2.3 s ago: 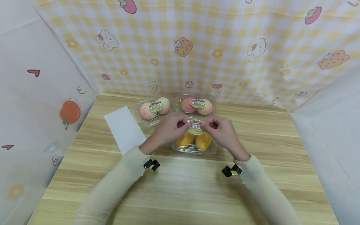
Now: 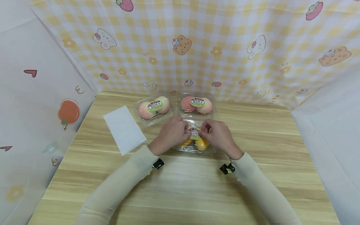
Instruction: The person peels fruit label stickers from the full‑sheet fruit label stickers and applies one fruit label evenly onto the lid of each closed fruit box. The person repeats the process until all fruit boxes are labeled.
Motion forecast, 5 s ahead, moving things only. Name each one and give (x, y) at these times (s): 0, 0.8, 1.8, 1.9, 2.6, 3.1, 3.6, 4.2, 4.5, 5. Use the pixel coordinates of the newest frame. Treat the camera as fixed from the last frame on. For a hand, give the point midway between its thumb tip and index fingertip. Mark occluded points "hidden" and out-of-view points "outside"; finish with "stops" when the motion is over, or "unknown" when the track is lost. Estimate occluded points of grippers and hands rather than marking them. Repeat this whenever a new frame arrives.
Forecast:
clear plastic box of yellow mangoes: (193, 137) (193, 137) (193, 137) (193, 137) (193, 137) (193, 137) (194, 138) (194, 138) (197, 138) (202, 138)
oval fruit label sticker: (195, 133) (195, 133) (194, 133) (194, 133) (194, 133) (194, 133) (194, 133) (195, 133) (198, 133) (203, 133)
left hand: (185, 135) (189, 134) (178, 134) (177, 135) (173, 139) (173, 139) (173, 138) (174, 139) (176, 138) (182, 138)
right hand: (199, 133) (194, 136) (206, 136) (208, 137) (215, 139) (216, 140) (216, 139) (216, 139) (219, 140) (223, 140)

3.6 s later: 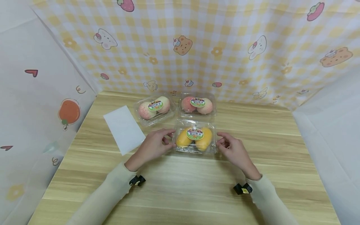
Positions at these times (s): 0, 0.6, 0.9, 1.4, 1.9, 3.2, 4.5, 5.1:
clear plastic box of yellow mangoes: (194, 138) (195, 138) (197, 138) (202, 138) (210, 139) (234, 138) (241, 128) (243, 124)
oval fruit label sticker: (195, 134) (195, 134) (198, 134) (203, 133) (211, 134) (235, 134) (243, 124) (245, 119)
left hand: (174, 139) (175, 139) (177, 139) (182, 138) (191, 140) (214, 136) (226, 122) (227, 117)
right hand: (216, 140) (217, 140) (219, 140) (224, 140) (232, 142) (257, 144) (262, 136) (261, 133)

